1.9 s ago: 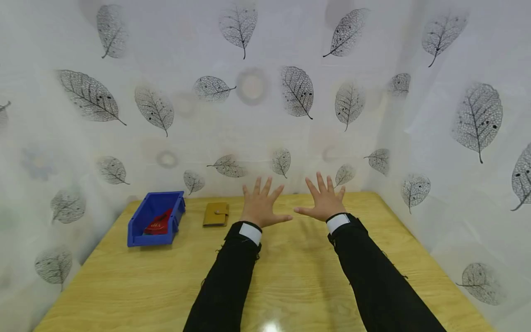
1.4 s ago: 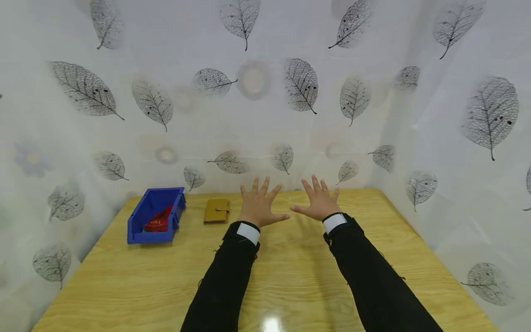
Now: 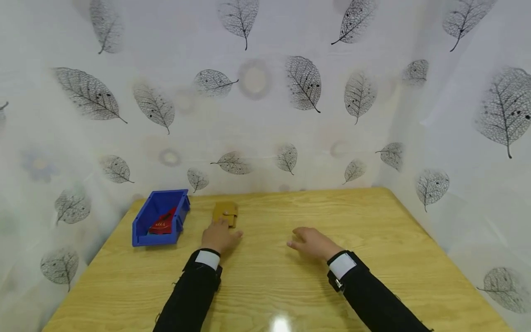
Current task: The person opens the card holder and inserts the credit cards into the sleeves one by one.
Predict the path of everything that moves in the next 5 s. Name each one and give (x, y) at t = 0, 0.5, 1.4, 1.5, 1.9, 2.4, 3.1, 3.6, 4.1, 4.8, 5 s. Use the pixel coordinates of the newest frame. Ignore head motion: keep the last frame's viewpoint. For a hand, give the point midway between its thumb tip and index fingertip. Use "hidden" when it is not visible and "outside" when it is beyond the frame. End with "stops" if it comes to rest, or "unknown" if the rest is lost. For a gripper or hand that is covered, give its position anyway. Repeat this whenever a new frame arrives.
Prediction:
mustard yellow card holder: (225, 215) (258, 250) (278, 268) (278, 267) (279, 267) (280, 266) (278, 252) (277, 246) (268, 248) stops
left hand: (234, 228) (261, 274) (289, 299) (286, 298) (286, 299) (283, 294) (282, 264) (281, 245) (258, 241) (270, 239) (255, 239)
right hand: (290, 238) (285, 257) (286, 280) (287, 279) (289, 278) (304, 259) (309, 257) (307, 252) stops

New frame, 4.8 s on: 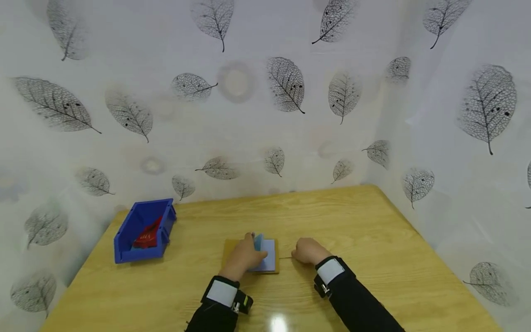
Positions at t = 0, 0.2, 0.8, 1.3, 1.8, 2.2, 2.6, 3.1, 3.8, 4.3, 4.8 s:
blue plastic bin: (145, 231) (145, 231) (145, 231) (145, 231) (143, 232) (150, 231) (172, 231) (188, 233) stops
left hand: (258, 245) (243, 247) (234, 252) (217, 241) (160, 226) (168, 227) (191, 226) (206, 227) (186, 222) (194, 236) (198, 242)

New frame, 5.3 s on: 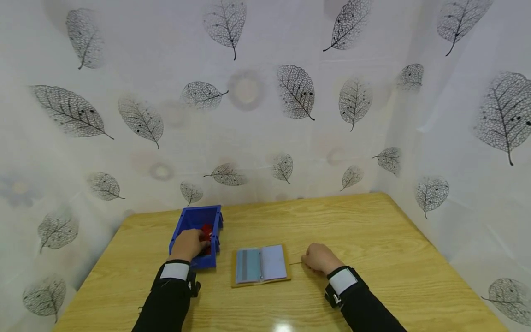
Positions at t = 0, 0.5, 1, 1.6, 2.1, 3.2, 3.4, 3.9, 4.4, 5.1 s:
red credit card: (206, 233) (201, 227) (196, 220) (227, 210) (250, 247) (253, 264) (252, 266) (255, 265) (257, 264) (264, 262)
left hand: (205, 242) (197, 231) (192, 218) (224, 202) (247, 234) (249, 254) (248, 255) (249, 257) (251, 257) (257, 257)
right hand: (307, 263) (307, 263) (305, 264) (284, 249) (276, 262) stops

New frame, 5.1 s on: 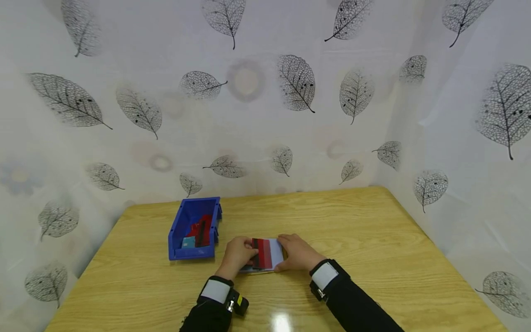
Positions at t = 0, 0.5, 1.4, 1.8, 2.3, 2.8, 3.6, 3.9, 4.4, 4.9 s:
mustard yellow card holder: (261, 256) (260, 257) (259, 256) (259, 256) (261, 256) (270, 254) (277, 255) stops
red credit card: (261, 254) (266, 253) (271, 253) (269, 253) (276, 254) (276, 254) (276, 254) (282, 255) (282, 255) (273, 246)
left hand: (256, 248) (261, 249) (267, 252) (266, 254) (257, 250) (259, 257) (265, 259) stops
right hand: (275, 254) (275, 254) (275, 255) (275, 254) (276, 254) (286, 252) (292, 253) (291, 254) (287, 248) (272, 237)

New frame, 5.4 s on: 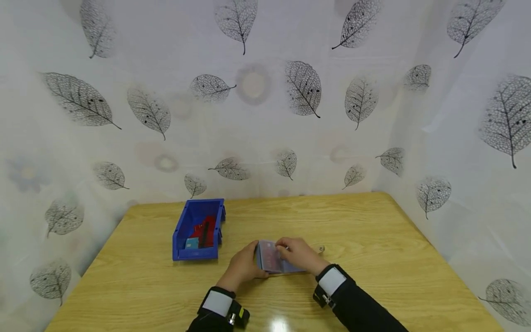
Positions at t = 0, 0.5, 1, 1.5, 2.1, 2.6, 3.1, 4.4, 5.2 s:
red credit card: hidden hidden hidden hidden hidden hidden hidden (207, 217) (264, 229)
left hand: (263, 259) (263, 256) (228, 224) (209, 229) (204, 237) (204, 237) (202, 238) (197, 221) (256, 233)
right hand: (275, 249) (275, 259) (274, 261) (274, 263) (274, 263) (274, 263) (274, 261) (274, 262) (278, 238)

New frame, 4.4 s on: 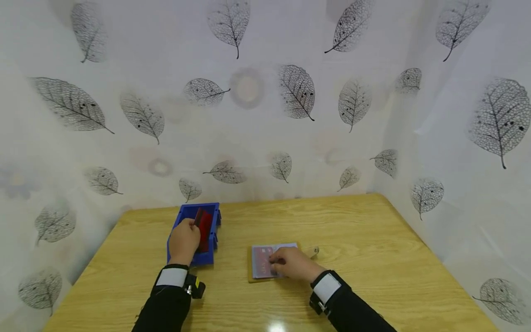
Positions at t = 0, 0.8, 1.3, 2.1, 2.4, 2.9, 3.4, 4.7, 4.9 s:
red credit card: (202, 221) (259, 232) (274, 240) (285, 258) (284, 258) (285, 259) (284, 258) (268, 259) (268, 259)
left hand: (192, 225) (251, 237) (265, 245) (258, 275) stops
right hand: (270, 266) (273, 241) (281, 239) (292, 256) (293, 257) (292, 257) (289, 257) (274, 258) (276, 258)

